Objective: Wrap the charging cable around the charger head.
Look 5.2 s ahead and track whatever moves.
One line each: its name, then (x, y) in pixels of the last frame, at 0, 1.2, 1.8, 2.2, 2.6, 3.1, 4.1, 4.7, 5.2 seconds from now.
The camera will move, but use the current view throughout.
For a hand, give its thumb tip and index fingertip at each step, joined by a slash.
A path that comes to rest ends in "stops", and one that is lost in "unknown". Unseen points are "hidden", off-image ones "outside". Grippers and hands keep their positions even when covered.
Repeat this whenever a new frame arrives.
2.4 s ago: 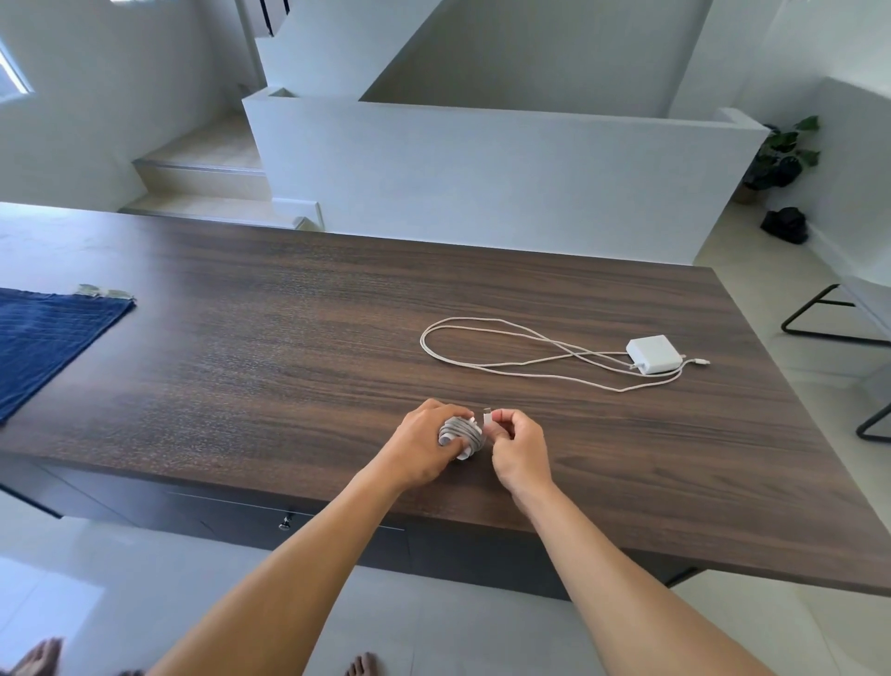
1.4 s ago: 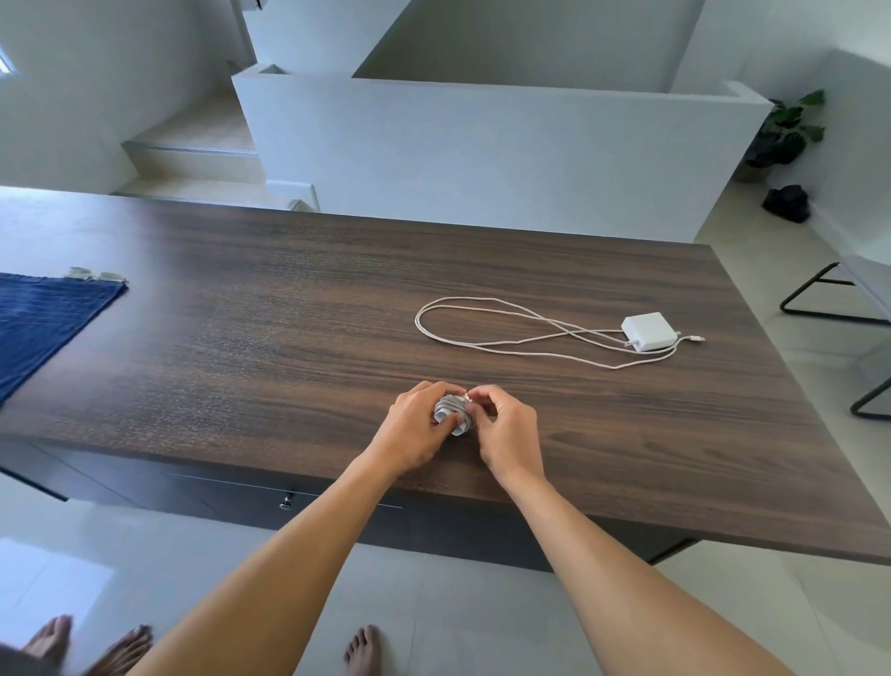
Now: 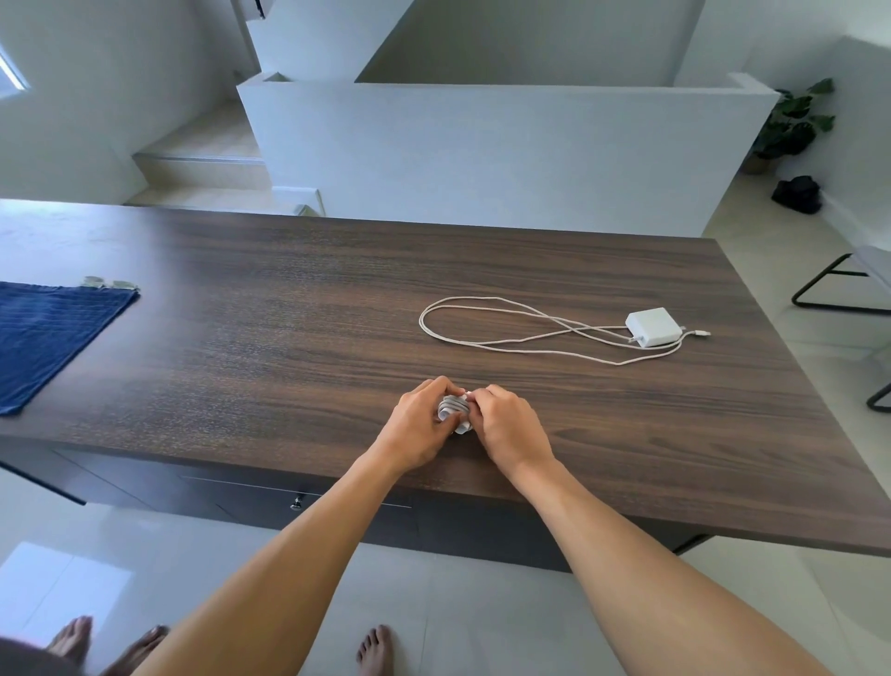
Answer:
right hand: (470, 402)/(471, 403) (453, 408)/(467, 394) (465, 410)/(470, 404) (473, 411)/(469, 399) (486, 406)/(478, 400) (469, 399)/(467, 400) (478, 404)/(478, 405) (479, 404)/(474, 405) (476, 389)/(471, 388)

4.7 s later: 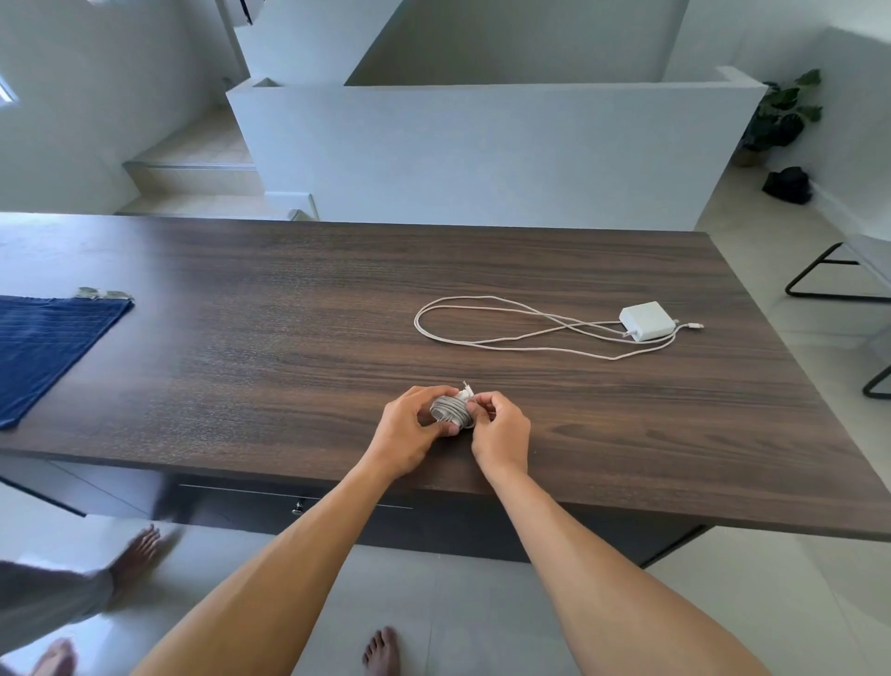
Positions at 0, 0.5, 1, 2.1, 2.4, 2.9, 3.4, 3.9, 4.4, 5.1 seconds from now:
small white charger with coiled cable: (452, 410) (453, 404) (447, 259) (391, 143) (385, 154) (354, 143) (364, 176) (367, 151) (362, 121) (373, 127)
left hand: (456, 431)/(458, 394) (458, 421)/(460, 388) (452, 282)/(444, 231) (367, 91)/(395, 90) (373, 108)/(396, 103) (323, 102)/(352, 85) (349, 127)/(375, 95) (329, 120)/(355, 139) (359, 149)/(349, 114) (341, 124)/(341, 82)
right hand: (475, 404)/(470, 405) (471, 389)/(466, 388) (467, 239)/(462, 233) (428, 136)/(414, 115) (428, 173)/(409, 159) (381, 141)/(374, 125) (392, 192)/(377, 188) (390, 182)/(362, 151) (377, 146)/(362, 126) (385, 145)/(381, 135)

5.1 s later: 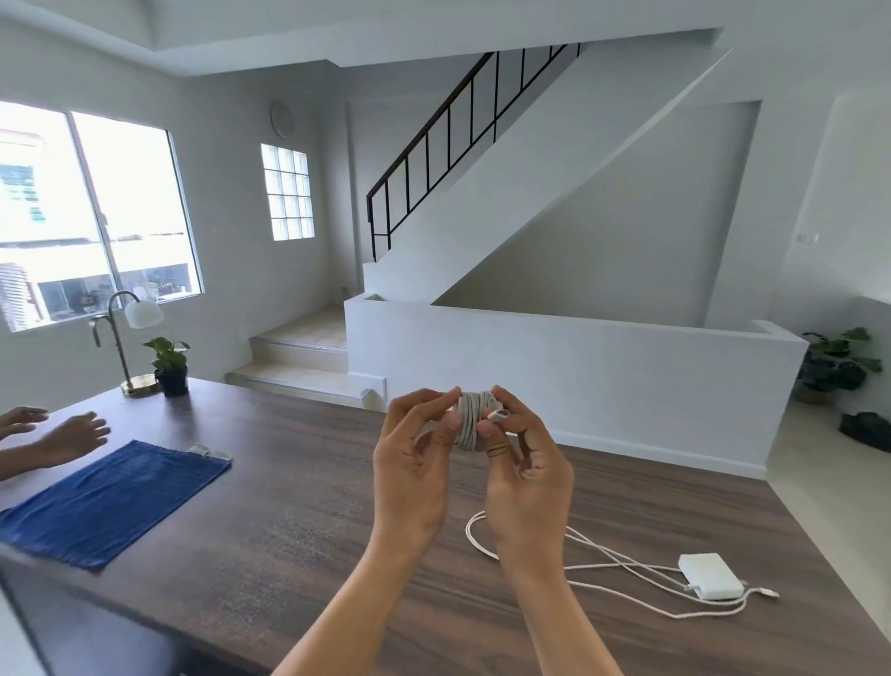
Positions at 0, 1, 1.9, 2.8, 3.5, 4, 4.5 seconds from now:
small white charger with coiled cable: (475, 417) (476, 428) (468, 436) (447, 441) (477, 369) (507, 326) (508, 335)
left hand: (456, 413)/(461, 391) (470, 449)/(466, 398) (445, 452)/(446, 403) (444, 462)/(444, 407) (461, 386)/(466, 341) (482, 325)/(505, 296) (488, 351)/(505, 311)
right hand: (480, 425)/(480, 424) (489, 414)/(485, 417) (454, 399)/(456, 401) (443, 440)/(443, 431) (516, 377)/(514, 347) (525, 325)/(530, 352) (539, 299)/(518, 313)

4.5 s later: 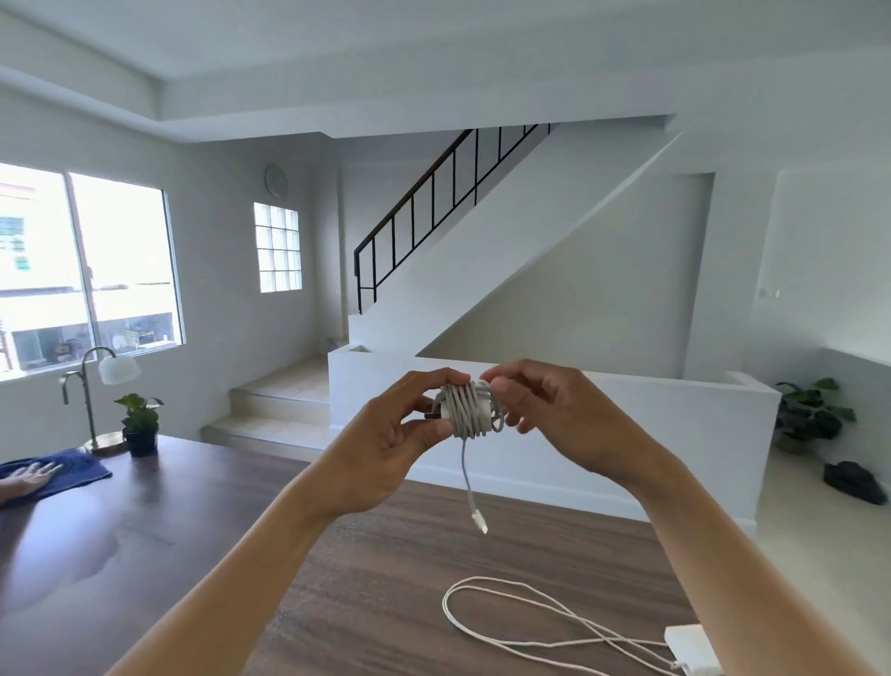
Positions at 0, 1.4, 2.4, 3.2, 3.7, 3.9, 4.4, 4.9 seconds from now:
small white charger with coiled cable: (469, 408) (443, 414) (444, 417) (444, 433) (433, 440) (430, 438) (424, 428) (467, 321)
left hand: (451, 423)/(467, 384) (455, 433)/(441, 386) (433, 420)/(439, 392) (426, 432)/(444, 401) (421, 439)/(437, 420) (414, 436)/(434, 421) (418, 431)/(422, 406) (459, 323)/(460, 297)
right hand: (496, 375)/(479, 386) (467, 422)/(469, 413) (514, 406)/(508, 446) (518, 406)/(505, 425) (529, 338)/(511, 368) (538, 348)/(518, 378) (612, 510)/(630, 560) (550, 434)/(552, 410)

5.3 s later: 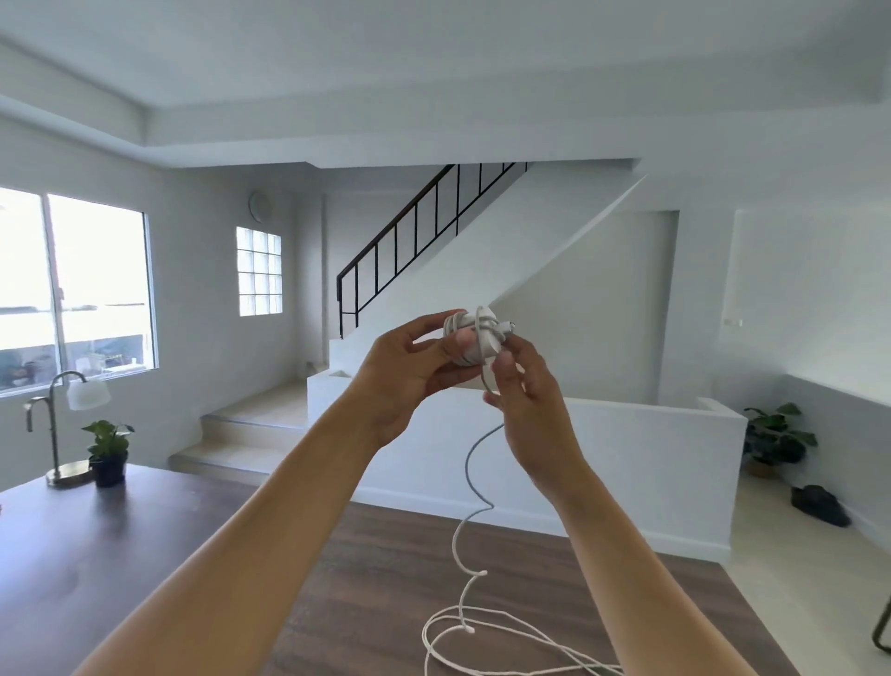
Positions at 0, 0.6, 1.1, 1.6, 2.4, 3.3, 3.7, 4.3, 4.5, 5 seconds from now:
small white charger with coiled cable: (477, 337) (469, 370) (472, 379) (461, 402) (425, 443) (416, 447) (398, 420) (416, 462) (413, 441) (392, 436)
left hand: (469, 335)/(472, 318) (464, 368)/(467, 351) (467, 397)/(466, 349) (459, 426)/(468, 368) (427, 457)/(433, 415) (405, 468)/(410, 416) (391, 433)/(396, 400) (409, 488)/(414, 436) (403, 462)/(405, 416) (393, 458)/(389, 413)
right hand: (500, 350)/(485, 334) (468, 378)/(465, 372) (475, 387)/(458, 398) (458, 415)/(459, 443) (448, 446)/(443, 454) (414, 403)/(409, 423) (406, 443)/(425, 485) (418, 425)/(415, 430) (433, 415)/(417, 433) (401, 446)/(414, 459)

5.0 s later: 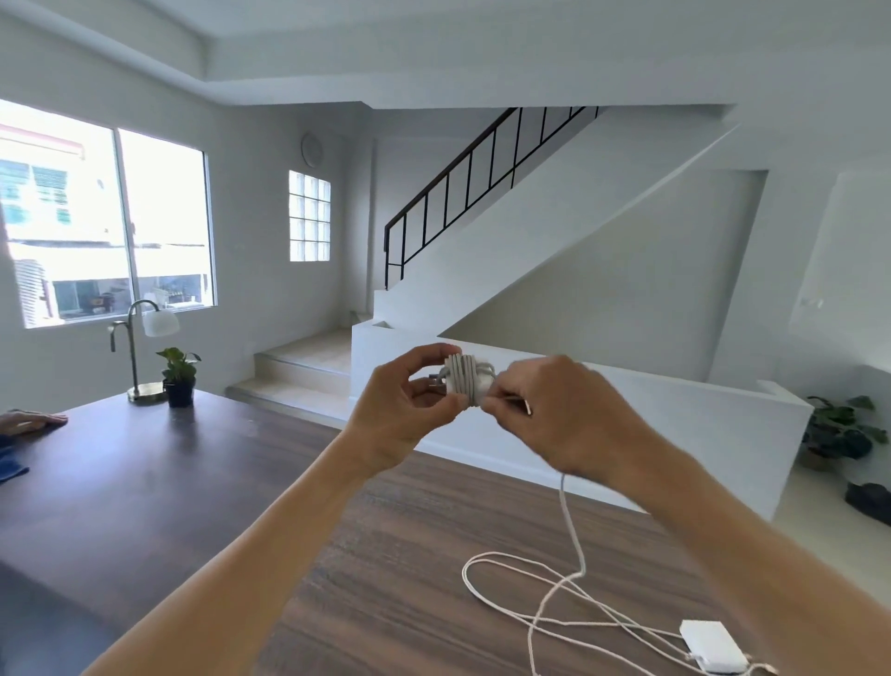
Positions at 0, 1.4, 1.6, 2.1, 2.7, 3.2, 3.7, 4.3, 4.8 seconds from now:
small white charger with coiled cable: (468, 381) (503, 408) (501, 398) (456, 356) (471, 391) (475, 389) (483, 452) (517, 524) (467, 591)
left hand: (466, 403)/(464, 357) (495, 425)/(497, 379) (486, 414)/(492, 371) (458, 370)/(449, 335) (465, 411)/(465, 366) (471, 397)/(466, 372) (489, 471)/(482, 429) (512, 532)/(521, 490) (460, 605)/(477, 565)
right hand: (480, 391)/(492, 406) (494, 374)/(501, 371) (503, 353)/(501, 364) (449, 419)/(456, 445) (490, 358)/(489, 363) (477, 419)/(475, 453) (498, 457)/(501, 464) (508, 497)/(511, 493) (470, 577)/(471, 575)

